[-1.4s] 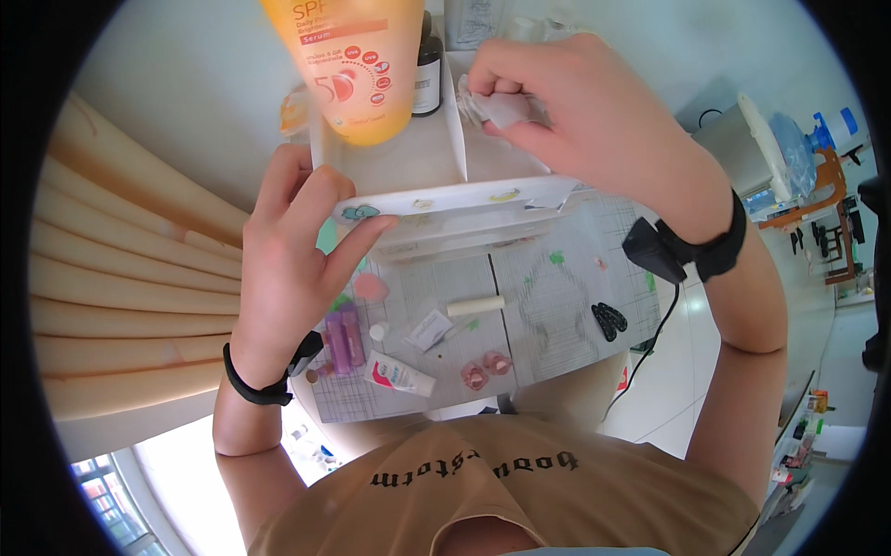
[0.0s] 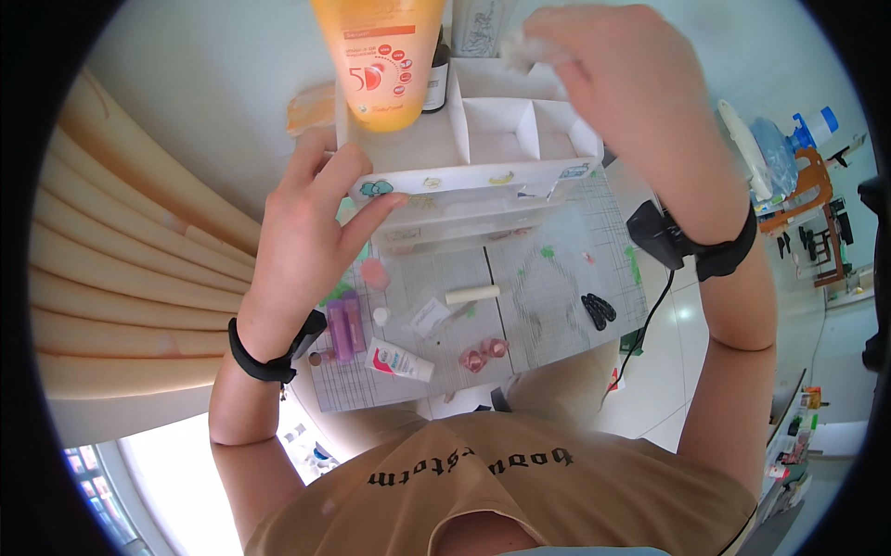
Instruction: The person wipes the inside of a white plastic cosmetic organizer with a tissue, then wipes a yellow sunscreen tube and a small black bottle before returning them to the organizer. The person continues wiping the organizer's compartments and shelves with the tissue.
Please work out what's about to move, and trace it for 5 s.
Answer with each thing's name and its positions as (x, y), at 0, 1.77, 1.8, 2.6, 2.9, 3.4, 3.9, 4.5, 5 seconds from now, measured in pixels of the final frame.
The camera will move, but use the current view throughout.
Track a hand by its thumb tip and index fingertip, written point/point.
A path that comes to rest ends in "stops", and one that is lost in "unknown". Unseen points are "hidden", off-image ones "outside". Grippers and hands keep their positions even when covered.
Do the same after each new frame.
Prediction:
crumpled off-white tissue: (519, 53) (549, 138) (551, 137) (539, 137) (570, 118) (647, 321) (636, 345) (642, 385) (549, 422)
yellow sunscreen tube: (380, 49) (380, 49) (380, 49) (380, 49) (380, 49) (383, 24) (196, 87) (413, 509) (540, 460)
left hand: (390, 199)/(357, 184) (382, 212)/(356, 188) (383, 211)/(355, 188) (391, 192)/(361, 172) (368, 167)/(340, 136) (386, 51)/(358, 34) (188, 78)/(262, 19) (312, 427)/(432, 383) (493, 432)/(504, 352)
right hand: (558, 62)/(540, 46) (567, 198)/(568, 155) (567, 194)/(568, 153) (537, 172)/(549, 142) (583, 142)/(574, 124) (644, 349)/(644, 328) (642, 356)/(639, 341) (634, 399)/(652, 382) (565, 429)/(560, 442)

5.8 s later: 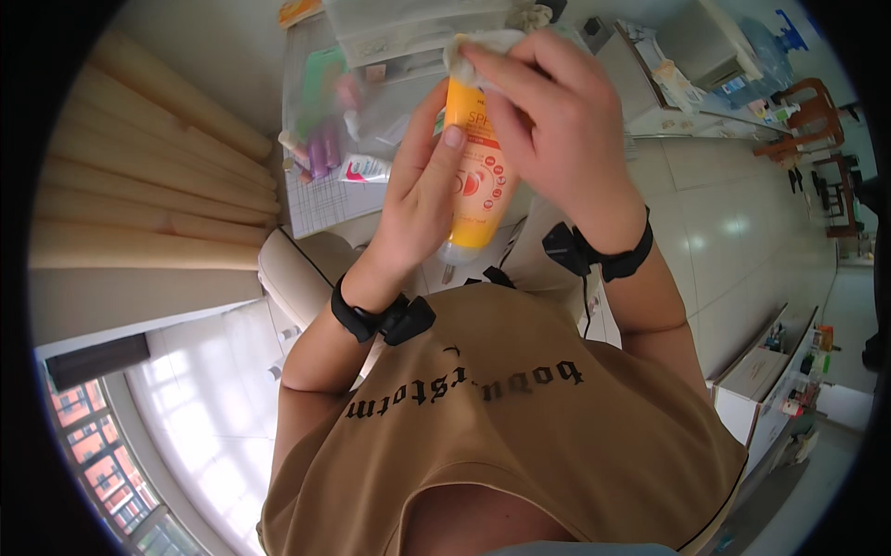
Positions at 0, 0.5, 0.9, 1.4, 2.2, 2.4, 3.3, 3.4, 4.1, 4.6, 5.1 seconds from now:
crumpled off-white tissue: (473, 50) (427, 216) (403, 217) (482, 74) (457, 155) (427, 215) (514, 84) (474, 127) (531, 134) (645, 128) (716, 109)
yellow sunscreen tube: (482, 153) (448, 114) (482, 112) (476, 175) (432, 156) (420, 135) (429, 158) (419, 148) (425, 89) (547, 69) (560, 77)
left hand: (448, 126)/(457, 79) (384, 107)/(463, 96) (446, 128)/(496, 133) (429, 153)/(506, 144) (371, 119)/(448, 106) (396, 114)/(457, 104) (393, 126)/(476, 99) (373, 114)/(449, 90) (445, 74)/(404, 41) (581, 102)/(538, 48) (537, 120)/(462, 25)
right hand: (487, 103)/(467, 72) (460, 233)/(418, 222) (438, 240)/(407, 233) (505, 110)/(480, 81) (484, 189)/(454, 155) (460, 222)/(420, 209) (528, 109)/(513, 81) (502, 155)/(482, 129) (544, 150)/(538, 132) (658, 144)/(649, 113) (747, 150)/(736, 111)

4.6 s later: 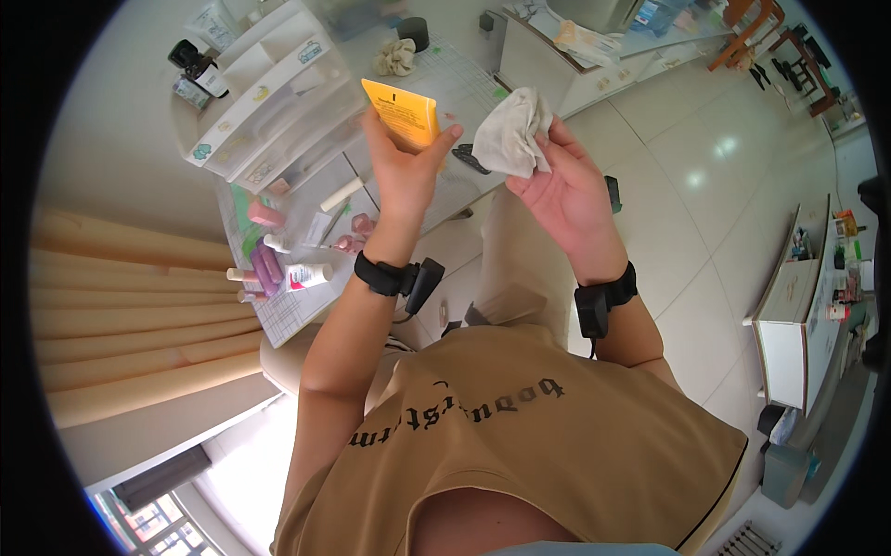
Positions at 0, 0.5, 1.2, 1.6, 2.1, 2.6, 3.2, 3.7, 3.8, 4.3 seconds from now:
crumpled off-white tissue: (511, 133) (569, 73) (197, 122) (210, 136) (201, 127) (207, 142) (196, 126) stops
small tube with purple end: hidden (189, 95) (189, 95) (189, 95) (189, 95) (189, 95) (189, 95) (187, 95) (176, 90) (501, 21)
left hand: (457, 129)/(395, 97) (391, 190)/(294, 136) (265, 193)/(200, 146) (267, 198)/(202, 149) (264, 198)/(205, 147) (262, 193)/(206, 147) (267, 193)/(203, 143) stops
right hand: (542, 139)/(519, 109) (632, 97)/(600, 55) (229, 118)/(215, 111) (248, 165)/(238, 128) (250, 157)/(222, 124) (245, 165)/(218, 129) (205, 80)/(178, 86) (196, 85)/(176, 89) (195, 66)/(170, 64) (503, 24)/(503, 14)

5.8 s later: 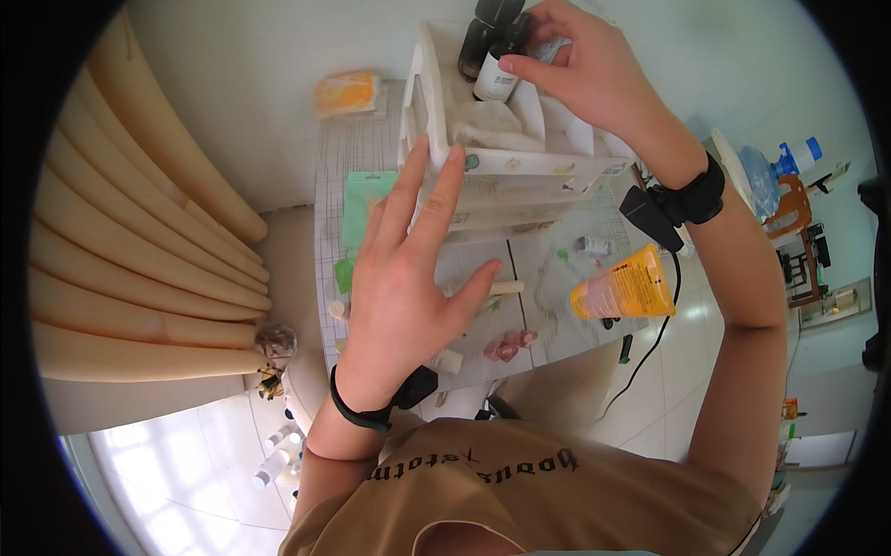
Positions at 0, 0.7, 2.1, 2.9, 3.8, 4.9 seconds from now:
dark dropper bottle with white label: (500, 69) (572, 46) (598, 217) stops
black pump bottle with cap: (482, 39) (482, 39) (482, 39) (499, 44) (593, 323) (564, 327)
black square bottle cap: (496, 10) (496, 10) (496, 10) (521, 24) (630, 301) (605, 296)
left hand: (475, 266)/(461, 152) (475, 263)/(461, 150) (476, 267)/(459, 153) (482, 265)/(464, 149) (586, 388)/(602, 330) (530, 302)/(603, 364)
right hand: (508, 66)/(526, 42) (591, 10)/(591, 5) (694, 132)/(700, 118) (543, 37)/(524, 5) (633, 303)/(606, 273) (598, 272)/(571, 294)

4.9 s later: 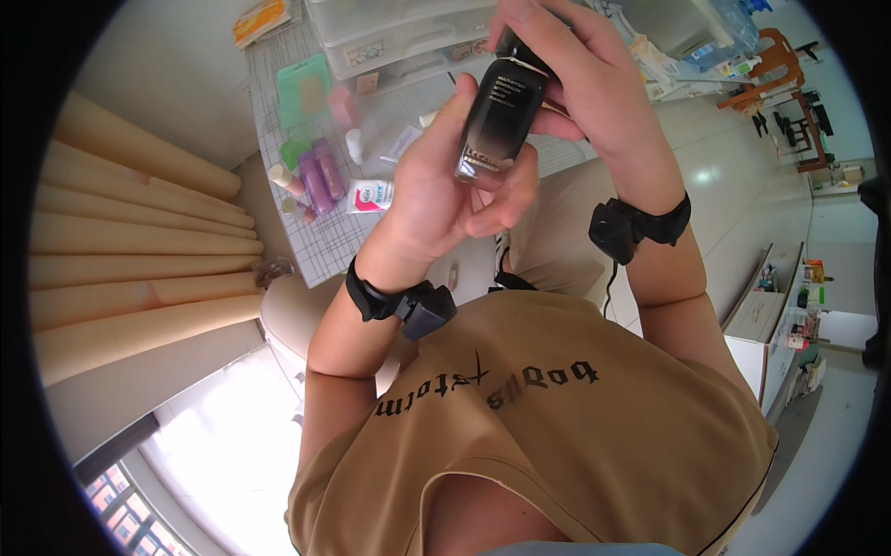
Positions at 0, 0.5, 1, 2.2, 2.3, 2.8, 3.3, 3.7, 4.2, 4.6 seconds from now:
black pump bottle with cap: (505, 100) (512, 100) (504, 131) (493, 155) (481, 158) (499, 148) (515, 145) (520, 144) (531, 138) (576, 177)
black square bottle cap: (529, 42) (539, 59) (539, 99) (616, 82) (604, 84) (584, 91) (540, 132) (544, 127) (556, 120) (616, 158)
left hand: (443, 70)/(569, 130) (520, 134)/(506, 105) (510, 204)/(507, 174) (510, 203)/(517, 165) (514, 208)/(515, 173) (522, 187)/(515, 155) (506, 184)/(496, 154) (504, 172)/(494, 142) (541, 196)/(538, 174) (568, 235)/(570, 206)
right hand: (496, 5)/(489, 50) (491, 62)/(499, 62) (519, 126)/(506, 98) (636, 117)/(616, 49) (646, 104)/(608, 40) (592, 113)/(576, 58) (541, 164)/(538, 112) (531, 149)/(554, 122) (540, 179)/(538, 102) (567, 219)/(564, 148)

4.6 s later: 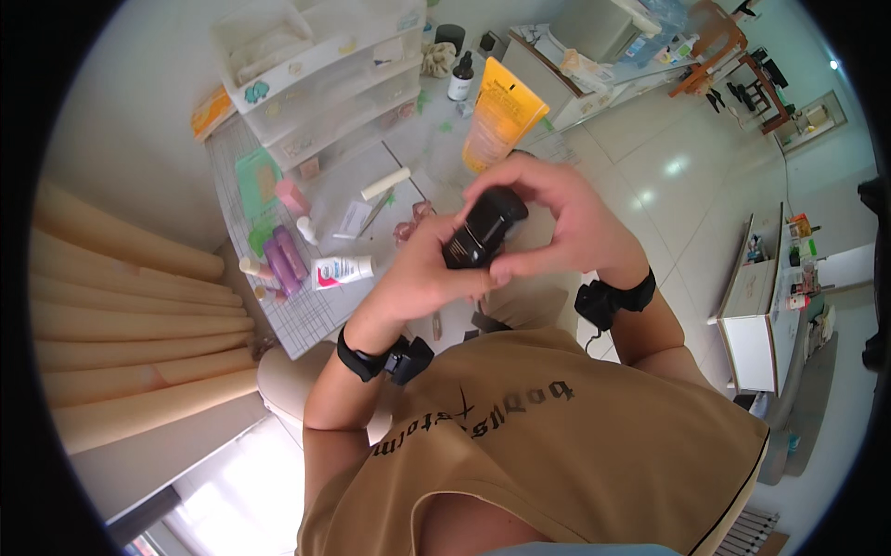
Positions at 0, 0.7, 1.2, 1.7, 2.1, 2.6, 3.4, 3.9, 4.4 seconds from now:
black pump bottle with cap: (483, 229) (553, 68) (494, 63) stops
black square bottle cap: (497, 211) (566, 57) (499, 53) stops
clean white wet wipe: hidden hidden hidden hidden hidden hidden (593, 51) (636, 49) (504, 184)
left hand: (502, 278)/(502, 249) (441, 253)/(434, 251) (388, 211)/(406, 225) (477, 289)/(480, 276) (519, 290)/(521, 279) (521, 275)/(525, 262) (509, 277)/(510, 266) (538, 217)/(544, 178) (466, 145)/(468, 181)
right hand: (493, 266)/(474, 202) (539, 74)/(545, 51) (484, 76)/(488, 53) (590, 72)/(594, 59) (587, 77)/(588, 77) (573, 72)/(575, 71) (604, 42)/(598, 47) (651, 25)/(638, 19) (538, 134)/(534, 136)

